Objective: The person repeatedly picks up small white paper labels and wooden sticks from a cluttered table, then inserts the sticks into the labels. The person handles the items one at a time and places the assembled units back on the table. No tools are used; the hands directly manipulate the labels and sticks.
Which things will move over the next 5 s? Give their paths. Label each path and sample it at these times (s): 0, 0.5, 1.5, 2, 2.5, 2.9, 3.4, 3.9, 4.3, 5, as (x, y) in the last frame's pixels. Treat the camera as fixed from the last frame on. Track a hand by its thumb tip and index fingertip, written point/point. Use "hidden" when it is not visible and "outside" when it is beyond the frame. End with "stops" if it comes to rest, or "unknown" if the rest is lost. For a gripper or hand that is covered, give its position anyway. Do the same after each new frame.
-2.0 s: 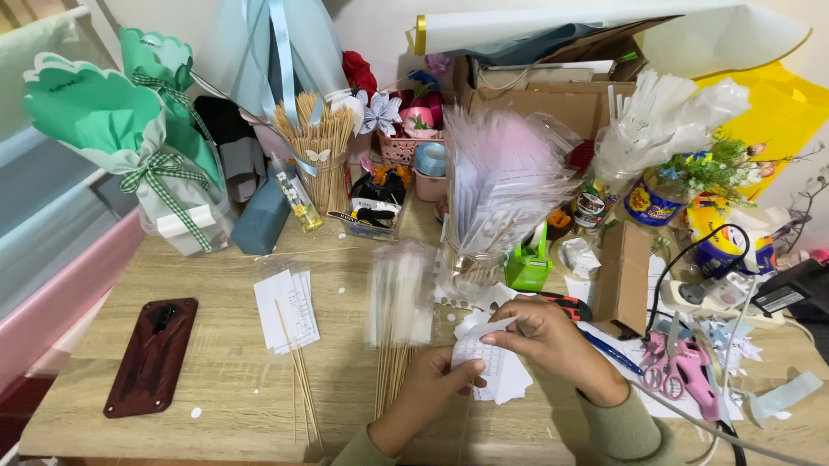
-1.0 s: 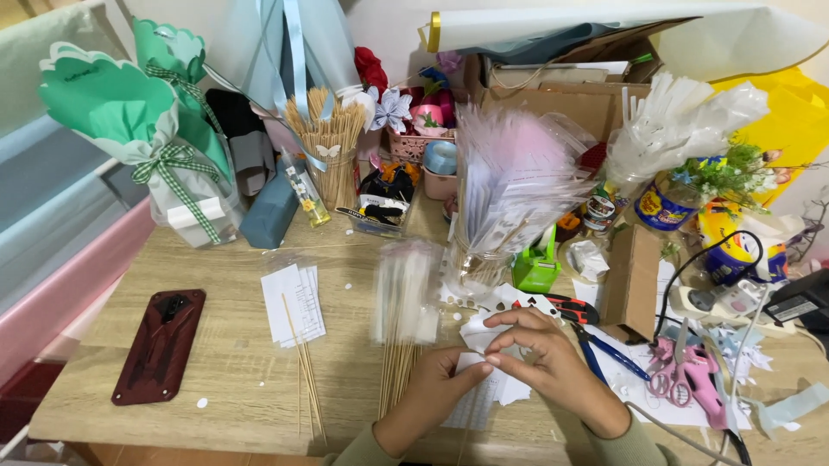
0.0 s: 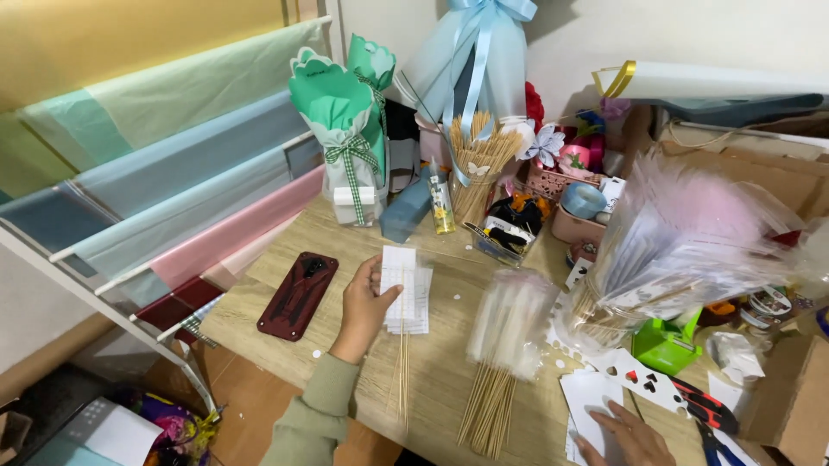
white paper label: (591, 405) (591, 405) (591, 405) (591, 405) (600, 411) (650, 410) (691, 389) (635, 386) (619, 390) (600, 392)
wooden stick with clear sleeve: hidden hidden (502, 326) (504, 355) (513, 379) (544, 395) (565, 391) (570, 402) (569, 412) (571, 417)
left hand: (399, 288)/(384, 256) (503, 340)/(487, 323) (494, 322)/(487, 316) (507, 350)/(512, 339) (512, 366)/(518, 366) (550, 378)/(555, 378) (576, 397)/(583, 381) (577, 408)/(576, 385) (583, 414)/(592, 399) (582, 407)/(590, 398)
right hand: (579, 437)/(593, 410) (573, 442)/(595, 414) (571, 439)/(590, 411) (572, 438)/(586, 413) (601, 434)/(601, 424) (647, 425)/(666, 404) (679, 391)/(677, 383) (640, 383)/(649, 390) (614, 396)/(650, 414) (623, 380)/(625, 356)

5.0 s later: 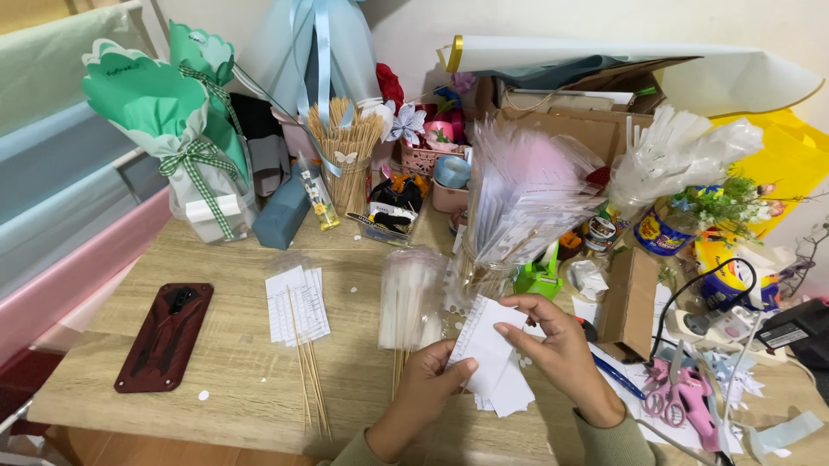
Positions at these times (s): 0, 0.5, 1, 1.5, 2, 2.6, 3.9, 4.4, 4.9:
white paper label: (487, 343) (474, 371) (474, 380) (472, 389) (473, 385) (297, 297) (293, 299) (290, 302) (301, 293)
wooden stick with clear sleeve: (469, 373) (469, 383) (470, 389) (465, 398) (470, 393) (302, 310) (295, 312) (295, 313) (306, 309)
left hand: (474, 362)/(481, 351) (477, 361)/(483, 346) (480, 364)/(487, 347) (481, 367)/(485, 348) (475, 407)/(475, 362) (303, 308)/(295, 289) (429, 339)/(420, 328) (314, 324)/(293, 311) (319, 354)/(312, 354)
right hand: (501, 327)/(500, 305) (499, 338)/(488, 332) (497, 355)/(485, 344) (489, 368)/(480, 361) (494, 360)/(486, 364) (520, 355)/(517, 331) (488, 400)/(498, 372) stops

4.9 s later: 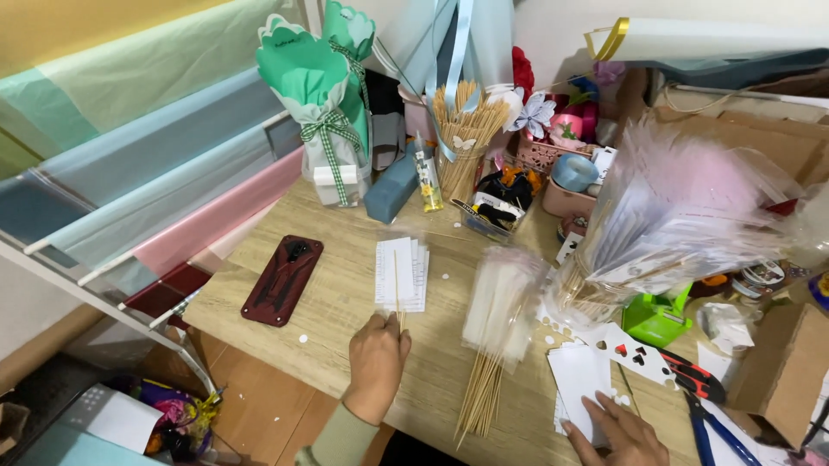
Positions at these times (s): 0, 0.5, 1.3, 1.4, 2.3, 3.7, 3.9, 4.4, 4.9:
bunch of sleeved labels on sticks: (403, 280) (423, 268) stops
white paper label: (395, 269) (420, 260) stops
wooden stick with clear sleeve: (396, 285) (415, 274) stops
white paper label: (582, 384) (582, 384) (608, 371) (612, 372) (670, 399) (772, 410) (796, 417) outside (764, 403)
wooden stick with clear sleeve: hidden hidden hidden hidden (509, 310) (528, 336) (530, 339) (540, 344) (558, 363)
left hand: (402, 331)/(395, 329) (405, 309)/(403, 307) (509, 347)/(512, 333) (510, 339)/(508, 348) (512, 332)/(516, 306) (532, 349)/(537, 324) (530, 343)/(543, 335) (544, 339)/(536, 314) (560, 342)/(568, 339)
right hand: (566, 424)/(584, 401) (569, 424)/(585, 400) (586, 416)/(595, 427) (589, 416)/(596, 430) (634, 416)/(652, 390) (633, 413)/(642, 431) (634, 415)/(638, 426) (642, 411)/(629, 415) (634, 409)/(649, 383)

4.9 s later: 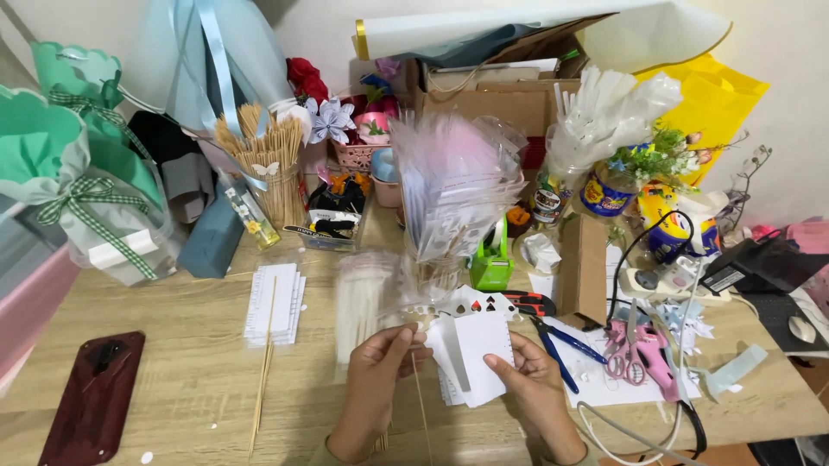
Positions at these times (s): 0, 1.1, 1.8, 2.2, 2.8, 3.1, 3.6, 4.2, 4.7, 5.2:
white paper label: (484, 355) (452, 359) (460, 323) (461, 332) (463, 343) (460, 343) (452, 346) (436, 339) (436, 347) (440, 351)
wooden stick with clear sleeve: (413, 352) (405, 364) (422, 372) (429, 376) stops
left hand: (408, 333)/(416, 325) (403, 350)/(411, 343) (430, 362)/(437, 356) (437, 372)/(443, 368) (442, 376)/(448, 373) (441, 374)/(449, 376) (443, 373)/(450, 373) (436, 364)/(446, 358) (437, 365)/(447, 361) (439, 365)/(446, 369)
right hand: (487, 360)/(493, 331) (460, 348)/(463, 344) (484, 321)/(491, 321) (495, 326)/(498, 320) (487, 336)/(491, 332) (484, 336)/(489, 334) (467, 345)/(470, 342) (464, 316)/(457, 297) (462, 322)/(453, 306) (466, 328)/(458, 316)

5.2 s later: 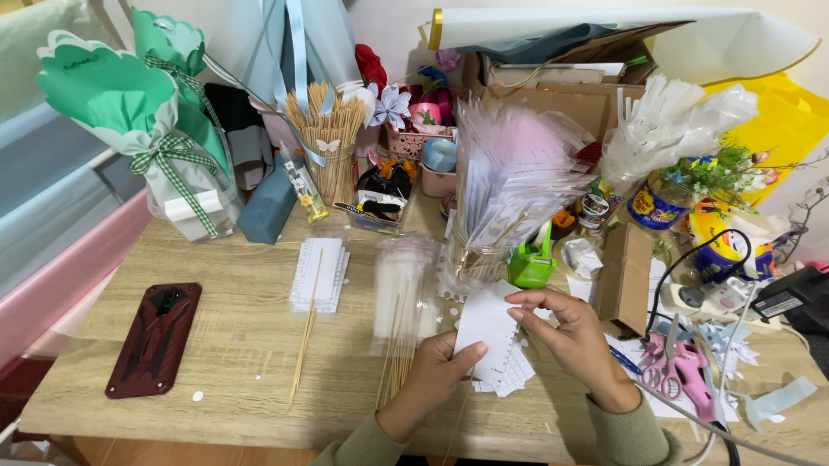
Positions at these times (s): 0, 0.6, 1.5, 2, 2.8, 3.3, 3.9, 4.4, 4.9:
white paper label: (486, 333) (487, 347) (485, 368) (481, 383) (466, 371) (327, 273) (315, 265) stops
wooden stick with clear sleeve: (475, 357) (480, 364) (480, 379) (474, 394) (459, 383) (322, 290) (309, 281) stops
left hand: (483, 346)/(489, 351) (489, 351)/(492, 352) (492, 356)/(498, 353) (492, 356)/(497, 354) (452, 386)/(454, 369) (314, 291)/(303, 263) (329, 275)/(312, 247) (422, 328)/(408, 307) (426, 330)/(413, 307)
right hand: (515, 313)/(507, 302) (509, 320)/(505, 317) (507, 337)/(503, 334) (498, 352)/(495, 350) (493, 357)/(493, 351) (516, 344)/(510, 333) (483, 376)/(491, 342) stops

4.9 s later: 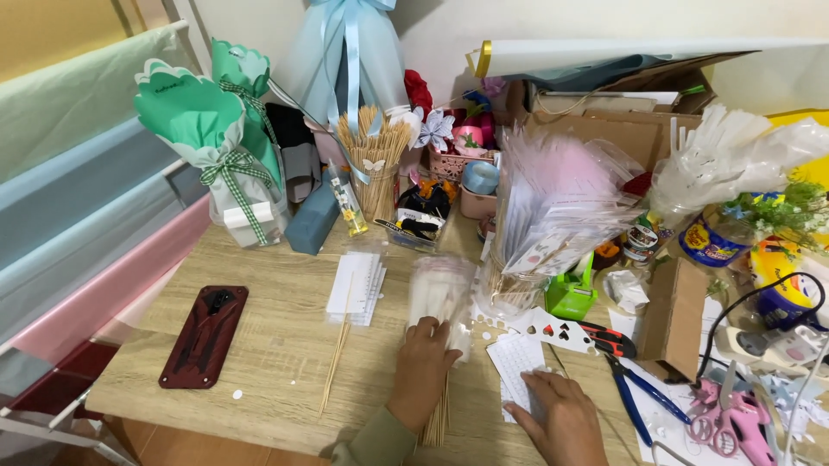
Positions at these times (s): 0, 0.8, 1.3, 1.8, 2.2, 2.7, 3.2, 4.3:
wooden stick with clear sleeve: hidden (438, 296) (444, 296) (446, 298) (414, 311) (448, 330) (477, 348) (479, 358)
white paper label: (518, 368) (518, 368) (518, 368) (518, 368) (518, 368) (511, 364) (524, 380) (565, 348)
left hand: (457, 354)/(446, 329) (431, 309)/(435, 301) (455, 309)/(445, 314) (435, 298)/(430, 302) (414, 307)/(397, 285) (443, 342)/(434, 338) (472, 347)/(477, 355) (486, 361)/(488, 352)
right hand: (510, 406)/(525, 375) (524, 398)/(526, 388) (510, 410)/(524, 391) (512, 401)/(529, 368) (509, 399)/(540, 352) (508, 399)/(535, 353) (532, 387)/(533, 378) (572, 363)/(563, 351)

